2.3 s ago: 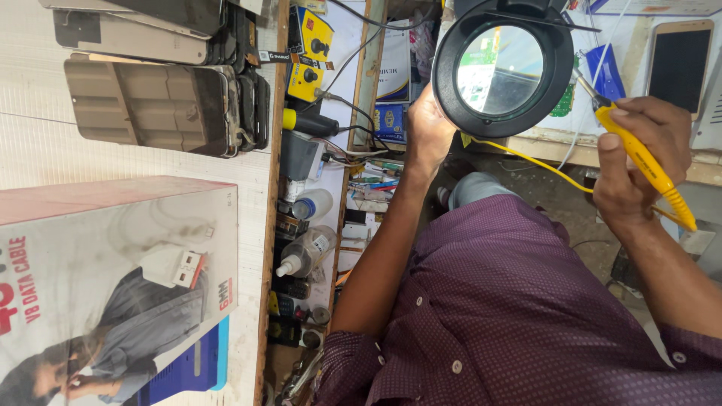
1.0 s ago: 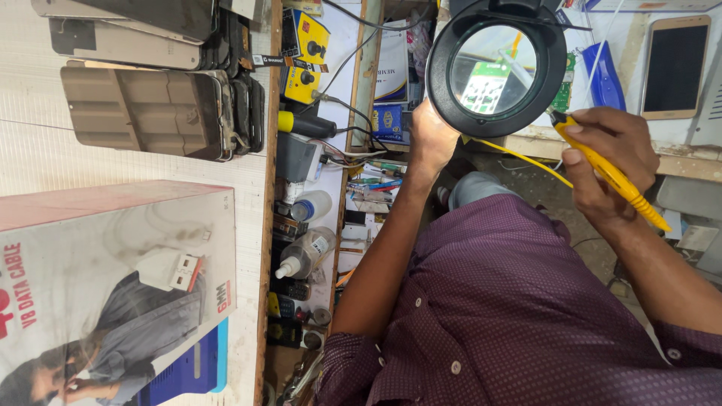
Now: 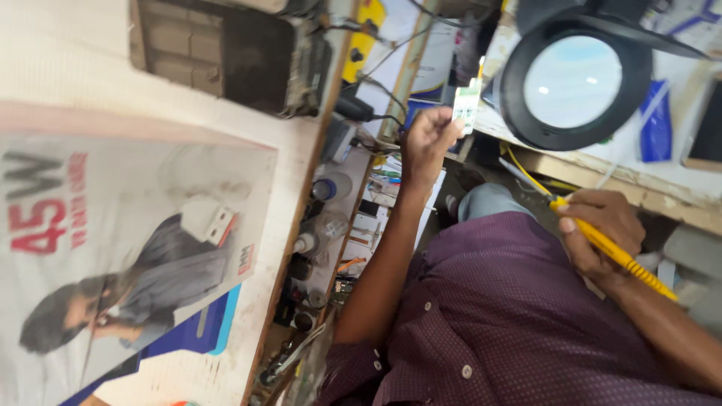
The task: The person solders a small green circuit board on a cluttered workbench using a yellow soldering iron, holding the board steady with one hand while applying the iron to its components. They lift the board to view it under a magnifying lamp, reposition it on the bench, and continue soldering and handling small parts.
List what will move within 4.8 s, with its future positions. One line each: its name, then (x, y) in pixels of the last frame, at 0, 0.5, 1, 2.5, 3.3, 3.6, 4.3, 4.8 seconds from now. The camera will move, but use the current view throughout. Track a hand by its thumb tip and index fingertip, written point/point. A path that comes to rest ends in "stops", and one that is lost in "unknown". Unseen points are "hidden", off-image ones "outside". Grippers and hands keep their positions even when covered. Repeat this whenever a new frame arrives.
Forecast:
yellow soldering iron: (592, 237) (562, 178) (505, 172) (509, 210) (523, 204) (519, 202) (518, 198) (512, 193)
small green and white circuit board: (465, 107) (410, 227) (381, 274) (391, 259) stops
small white display panel with orange ribbon: hidden hidden (401, 221) (401, 221) (401, 221) (401, 221) (406, 229) (413, 234)
left hand: (457, 125)/(451, 115) (409, 239)/(401, 234) (386, 285)/(380, 283) (546, 400)/(544, 387) (397, 213)/(391, 201) (397, 215)/(391, 203) (403, 222)/(395, 215) (415, 224)/(409, 217)
right hand: (567, 215)/(567, 209) (556, 180)/(557, 176) (511, 178)/(504, 165) (498, 214)/(494, 198) (509, 206)/(505, 191) (506, 205)/(502, 191) (509, 204)/(504, 187) (509, 206)/(504, 183)

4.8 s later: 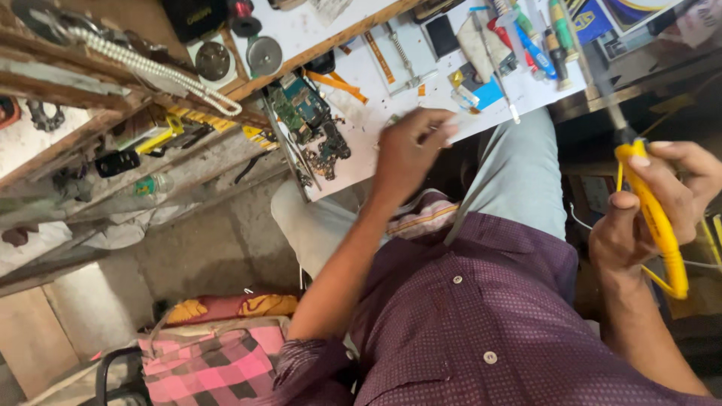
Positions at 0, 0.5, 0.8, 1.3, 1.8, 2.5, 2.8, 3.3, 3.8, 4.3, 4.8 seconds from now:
yellow soldering iron: (643, 186) (613, 139) (594, 103) (647, 131) (624, 141) (575, 147) (529, 149) (452, 142) (447, 141) (452, 143) (550, 119)
small green and white circuit board: (388, 137) (388, 137) (388, 137) (392, 135) (396, 133) (408, 131) (408, 131) (408, 131) (410, 120) (414, 121) (482, 127)
small white display panel with orange ribbon: (453, 127) (519, 144) (501, 110) (542, 122) (528, 136) (486, 158) (455, 169) (414, 142) (411, 142) (412, 145) (471, 153)
left hand: (452, 130)/(451, 119) (503, 154)/(509, 129) (460, 110)/(464, 84) (430, 83)/(422, 70) (406, 147)/(383, 113) (454, 173)/(438, 142) (453, 175)/(450, 158) (408, 140)/(403, 138) (404, 132)/(392, 125) (410, 134)/(402, 131) (462, 144)/(454, 134)
right hand: (626, 198)/(638, 169) (545, 145)/(587, 142) (525, 112)/(569, 106) (569, 131)/(614, 132) (553, 141)/(594, 140) (510, 158)/(551, 149) (478, 168)/(502, 153) (424, 162)/(432, 145) (421, 162)/(428, 144) (423, 167)/(434, 152) (494, 136)/(527, 114)

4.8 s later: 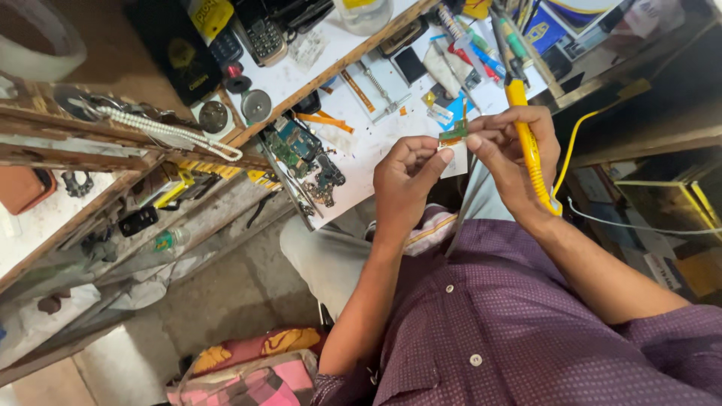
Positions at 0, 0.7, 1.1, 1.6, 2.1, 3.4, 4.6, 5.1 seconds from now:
yellow soldering iron: (522, 118) (515, 131) (517, 137) (516, 138) (500, 135) hidden hidden hidden
small green and white circuit board: (453, 133) (455, 155) (462, 159) (459, 159) (443, 153) (387, 143) (390, 148) (389, 141)
small white display panel with orange ribbon: (453, 159) (459, 173) (463, 178) (461, 176) (443, 168) (381, 164) (387, 180) (397, 153)
left hand: (447, 154)/(438, 146) (452, 165)/(446, 156) (450, 163)/(452, 155) (456, 166)/(449, 151) (458, 171)/(432, 148) (394, 163)/(373, 145) (398, 181)/(379, 163) (405, 158)/(388, 136)
right hand: (475, 142)/(501, 117) (470, 154)/(493, 129) (475, 159)/(496, 132) (472, 158)/(494, 133) (459, 154)/(480, 131) outside outside outside

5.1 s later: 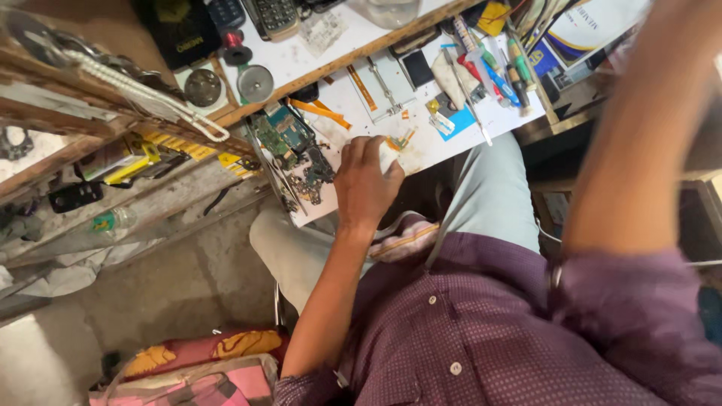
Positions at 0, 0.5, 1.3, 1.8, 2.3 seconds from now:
small white display panel with orange ribbon: (387, 157) (394, 152) (390, 155) (388, 157) (399, 165)
dirty off-white cleaning cloth: (453, 77) (446, 66) (473, 67) outside (474, 44)
left hand: (395, 163)/(381, 138) (397, 160)/(384, 133) (397, 163)/(383, 138) (396, 164)/(382, 141) (420, 150)/(398, 131)
right hand: outside (446, 80)/(454, 74) (490, 51)/(488, 41) outside (493, 34)/outside

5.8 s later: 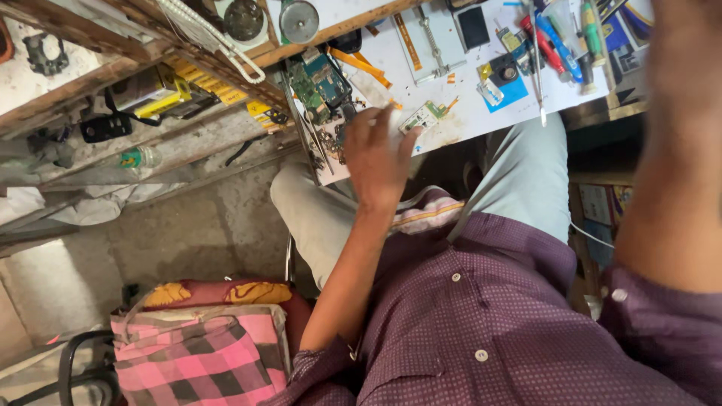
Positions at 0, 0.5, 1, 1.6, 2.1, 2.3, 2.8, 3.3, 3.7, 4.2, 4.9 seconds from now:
dirty off-white cleaning cloth: hidden (455, 125) (454, 130) (447, 135) (440, 110) (437, 104) (462, 128) (457, 131) (466, 125) (461, 126) (452, 135)
left hand: (417, 132)/(389, 107) (432, 142)/(416, 117) (435, 141)/(420, 117) stops

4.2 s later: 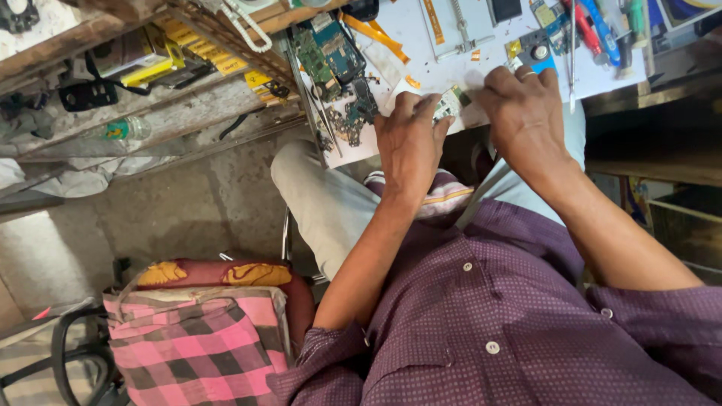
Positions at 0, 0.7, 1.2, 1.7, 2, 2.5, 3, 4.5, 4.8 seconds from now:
small green and white circuit board: (449, 103) (448, 103) (450, 102) (444, 108) (443, 106) (446, 103) (434, 97) (434, 115) (435, 119)
dirty off-white cleaning cloth: (477, 108) (466, 118) (467, 111) (454, 103) (458, 91) (529, 88) (501, 104) hidden (458, 107)
left hand: (450, 123)/(437, 96) (449, 124)/(437, 96) (450, 124)/(437, 96) (446, 123)/(436, 96) (447, 122)/(436, 94) (451, 118)/(434, 92) (442, 106)/(419, 95) (447, 125)/(424, 105) (448, 126)/(427, 108)
right hand: (488, 110)/(474, 100) (486, 112)/(472, 103) (481, 106)/(466, 102) (473, 110)/(456, 102) (479, 107)/(460, 100) (539, 83)/(530, 76) (509, 103)/(504, 98) outside (469, 116)/(459, 98)

